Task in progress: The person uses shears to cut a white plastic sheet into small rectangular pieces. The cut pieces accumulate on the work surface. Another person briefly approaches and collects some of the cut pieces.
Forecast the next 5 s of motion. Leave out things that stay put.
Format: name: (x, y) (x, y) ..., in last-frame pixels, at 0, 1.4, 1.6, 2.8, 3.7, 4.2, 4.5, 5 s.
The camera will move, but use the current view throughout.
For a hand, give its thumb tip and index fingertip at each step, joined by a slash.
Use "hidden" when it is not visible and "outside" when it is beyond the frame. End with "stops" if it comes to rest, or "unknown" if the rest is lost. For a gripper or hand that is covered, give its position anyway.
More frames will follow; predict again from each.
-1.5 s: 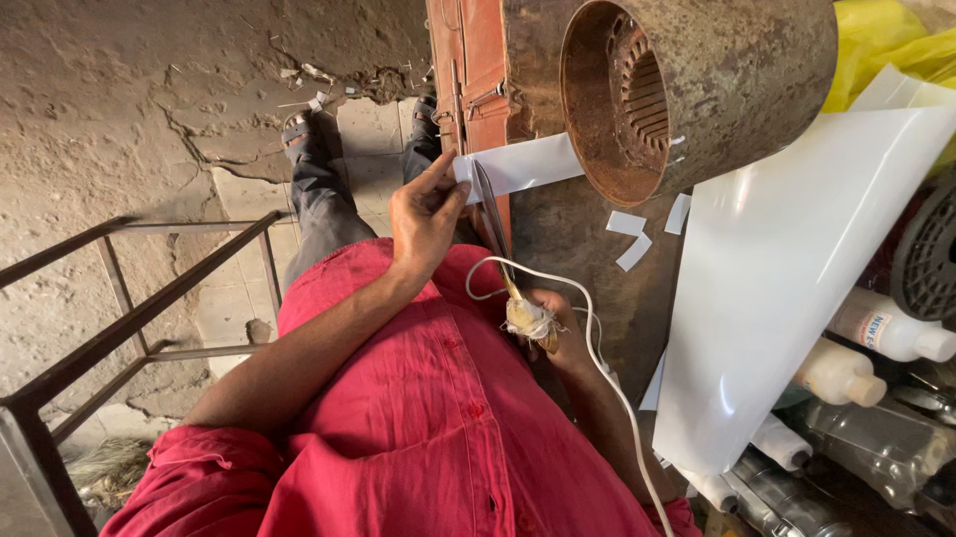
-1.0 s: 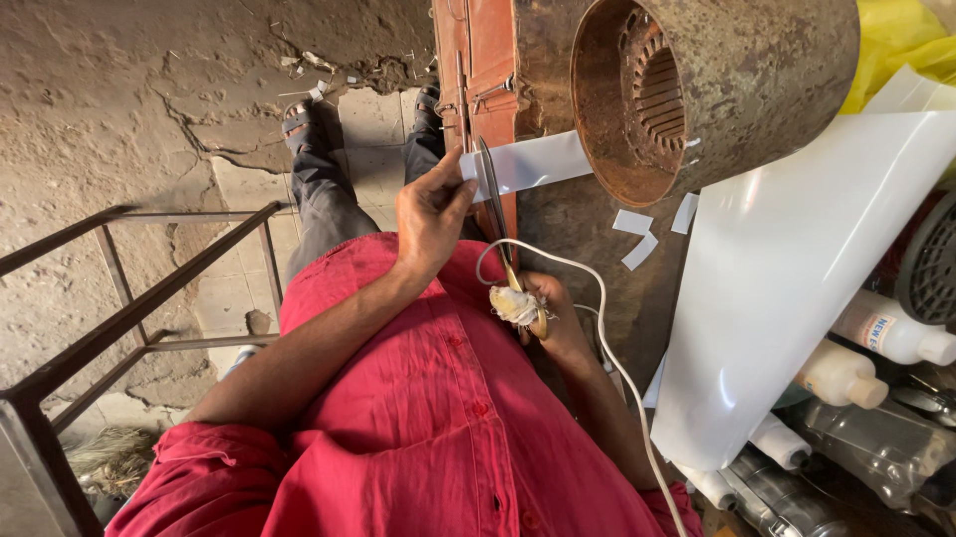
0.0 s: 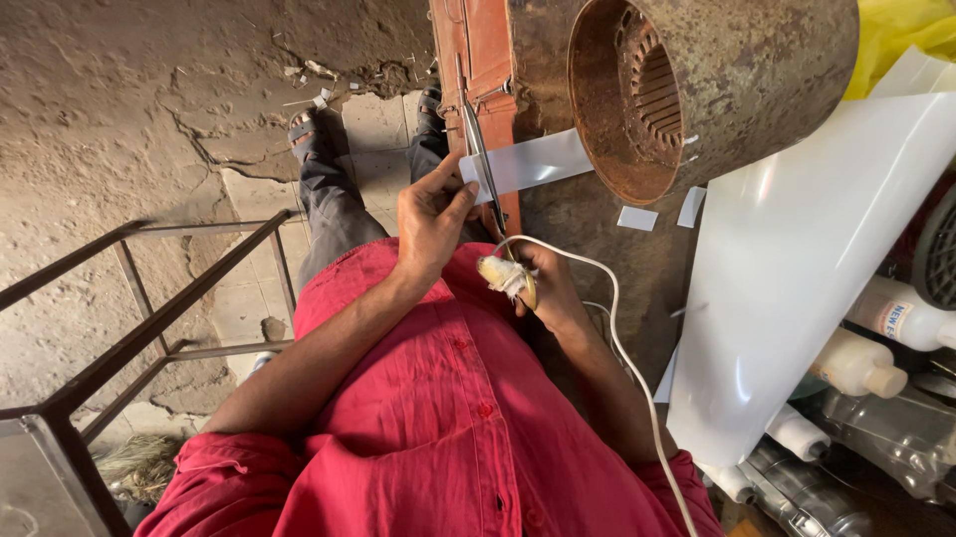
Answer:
metal shears with cloth-wrapped brass handles: (503, 242) (527, 253) (523, 253) (481, 250) (480, 231) (464, 232) (468, 254) (508, 250)
long white plastic strip: (529, 163) (509, 135) (502, 131) (508, 139) (520, 146) (520, 140) (502, 131) (508, 139)
small white plastic template piece: (474, 178) (457, 144) (451, 143) (439, 153) (451, 160) (465, 150) (550, 165) (447, 157)
left hand: (471, 187)/(462, 149) (457, 155)/(440, 118) (451, 153)/(438, 116) (438, 161)/(425, 125) (449, 169)/(438, 135) (461, 160)/(455, 111) (540, 157)/(552, 144) (443, 169)/(429, 138)
right hand: (501, 266)/(496, 265) (533, 305)/(541, 275) (522, 319)/(525, 295) (485, 293)/(483, 295) (477, 264)/(479, 273) (453, 264)/(464, 269) (482, 302)/(481, 285) (522, 307)/(518, 274)

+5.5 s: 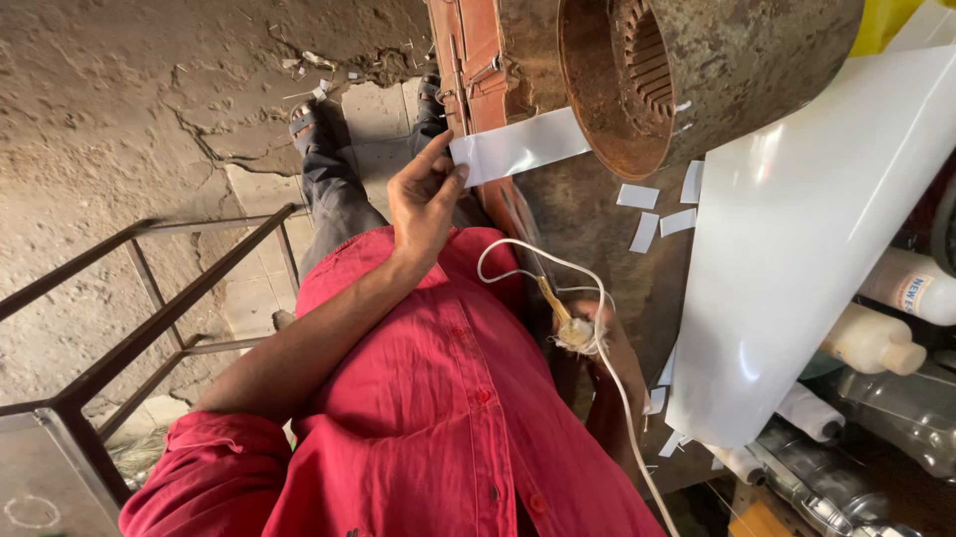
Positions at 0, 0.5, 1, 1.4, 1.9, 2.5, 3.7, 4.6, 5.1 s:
metal shears with cloth-wrapped brass handles: (548, 289) (506, 266) (506, 261) (504, 247) (487, 241) (537, 256) (515, 268) (510, 256) (507, 249)
long white plastic strip: (523, 145) (519, 155) (526, 151) (526, 158) (527, 147) (522, 142) (530, 156) (533, 157) (544, 153)
left hand: (463, 172)/(450, 134) (456, 181)/(444, 142) (463, 178)/(449, 141) (464, 181)/(451, 145) (467, 173)/(461, 133) (454, 168)/(457, 152) (473, 179)/(459, 144) (475, 181)/(461, 145) (481, 176)/(470, 137)
right hand: (584, 326)/(559, 323) (514, 303)/(511, 305) (500, 297)/(505, 298) (506, 283)/(503, 286) (475, 276)/(488, 268) (547, 317)/(544, 285) (526, 320)/(538, 288) (503, 295)/(505, 292) (500, 287)/(506, 284)

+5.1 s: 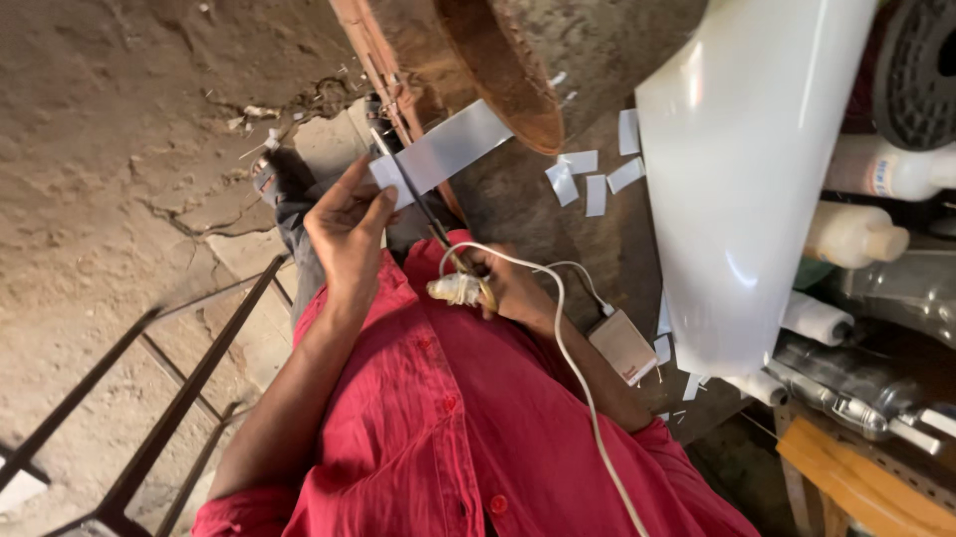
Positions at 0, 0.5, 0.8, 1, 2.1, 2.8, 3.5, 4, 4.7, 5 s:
metal shears with cloth-wrapped brass handles: (448, 249) (482, 270) (493, 245) (498, 243) (505, 275) (466, 249) (465, 236) (458, 239) (496, 247) (489, 247)
long white plastic strip: (451, 148) (435, 133) (441, 139) (447, 137) (452, 144) (457, 140) (467, 143) (458, 144) (448, 136) (448, 144)
small white plastic template piece: (390, 182) (402, 173) (376, 169) (397, 170) (406, 165) (406, 167) (414, 169) (405, 173) (383, 186) (405, 166)
left hand: (394, 191)/(372, 155) (400, 185)/(390, 149) (396, 180)/(369, 148) (395, 179)/(381, 156) (404, 174)/(386, 145) (406, 176)/(386, 147) (412, 178)/(393, 150) (402, 180)/(383, 151) (384, 186)/(381, 165) (410, 181)/(382, 148)
right hand: (451, 288)/(457, 282) (498, 311)/(494, 292) (517, 305)/(499, 277) (524, 305)/(505, 282) (531, 301)/(527, 312) (479, 283)/(478, 282) (475, 272)/(472, 276) (449, 275)/(459, 270) (508, 290)/(501, 280) (511, 297)/(511, 264)

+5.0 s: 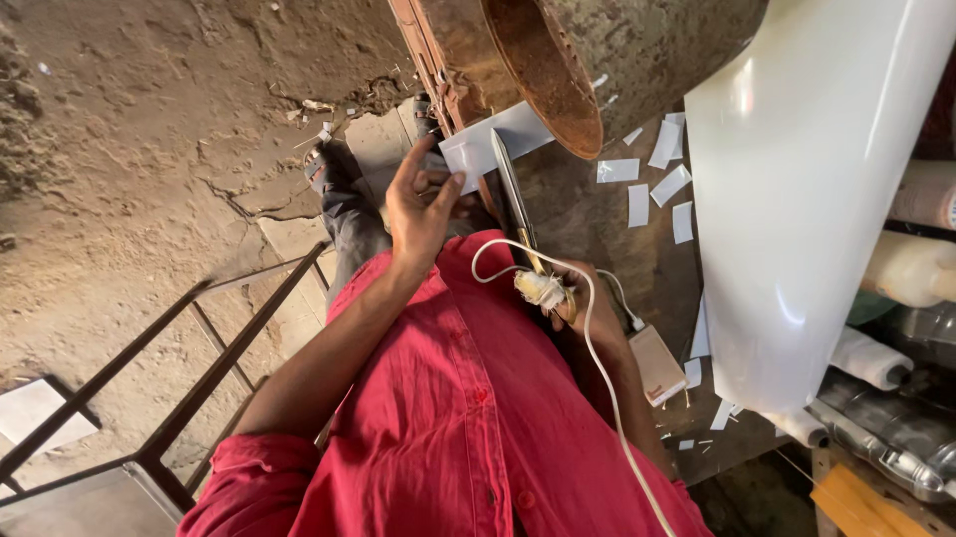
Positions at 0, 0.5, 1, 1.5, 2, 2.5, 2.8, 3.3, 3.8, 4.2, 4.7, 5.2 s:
metal shears with cloth-wrapped brass handles: (529, 248) (534, 256) (534, 272) (517, 258) (505, 252) (500, 234) (498, 249) (509, 264) (532, 257) (545, 264) (527, 268) (510, 254)
small white plastic template piece: (454, 161) (459, 162) (458, 165) (456, 170) (454, 170) (460, 169) (456, 182) (516, 178) (462, 165) (463, 170) stops
left hand: (457, 176)/(434, 142) (458, 171)/(441, 139) (456, 176)/(440, 145) (452, 178)/(434, 148) (455, 179)/(438, 149) (459, 181)/(446, 151) (453, 188)/(440, 159) (502, 182)/(514, 158) (459, 178)/(438, 146) (462, 181)/(446, 149) stops
right hand: (545, 300)/(550, 267) (565, 316)/(556, 274) (555, 307)/(558, 315) (529, 302)/(526, 299) (504, 290)/(511, 288) (504, 268)/(502, 269) (489, 279)/(492, 275) (520, 309)/(528, 307) (550, 310)/(542, 283) (579, 325)/(568, 287) (545, 316)/(548, 296) (519, 294)/(521, 288)

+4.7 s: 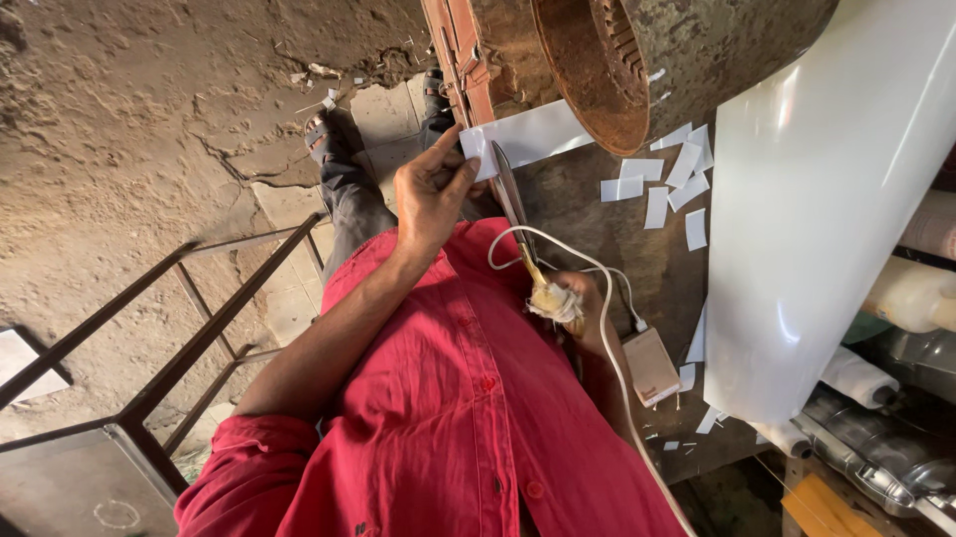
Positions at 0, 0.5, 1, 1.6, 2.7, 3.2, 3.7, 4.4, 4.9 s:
metal shears with cloth-wrapped brass handles: (529, 258) (516, 242) (515, 243) (515, 234) (539, 242) (555, 256) (527, 257) (514, 242) (511, 227)
right hand: (542, 309)/(547, 289) (521, 284)/(523, 279) (512, 285)/(515, 279) (505, 263)/(509, 261) (565, 308)/(548, 267) (560, 311)/(557, 299) (537, 297)/(537, 293) (512, 275)/(520, 278) (514, 260)/(516, 261)

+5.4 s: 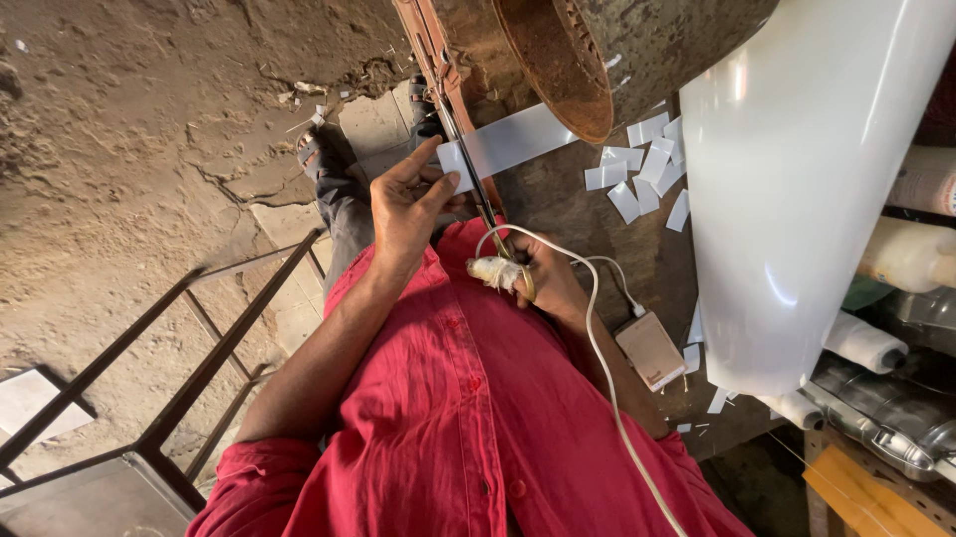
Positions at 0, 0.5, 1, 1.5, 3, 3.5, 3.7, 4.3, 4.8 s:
metal shears with cloth-wrapped brass handles: (497, 242) (496, 257) (523, 248) (537, 273) (491, 229) (497, 239) (472, 250) (529, 250) (537, 259)
long white plastic strip: (512, 142) (481, 125) (498, 131) (497, 136) (504, 138) (518, 142) (485, 132) (499, 133) (503, 141)
small white plastic template piece: (454, 166) (502, 160) (451, 156) (451, 154) (446, 164) (461, 162) stops
small white plastic rectangle: hidden hidden hidden hidden hidden hidden (558, 179) (660, 261) (660, 261)
left hand: (453, 176)/(435, 136) (482, 173)/(498, 142) (451, 168)/(426, 131) (449, 168)/(434, 130) (446, 174)/(430, 137) (460, 173)/(448, 127) (540, 191)/(560, 148) (452, 170)/(438, 150) (455, 170)/(438, 133)
right hand: (492, 266)/(496, 270) (506, 297)/(512, 286) (536, 292)/(538, 264) (561, 327)/(554, 314) (502, 258)/(503, 259) (493, 277)/(503, 263) (486, 282)/(485, 267) (550, 307)/(531, 275) (557, 311)/(554, 278)

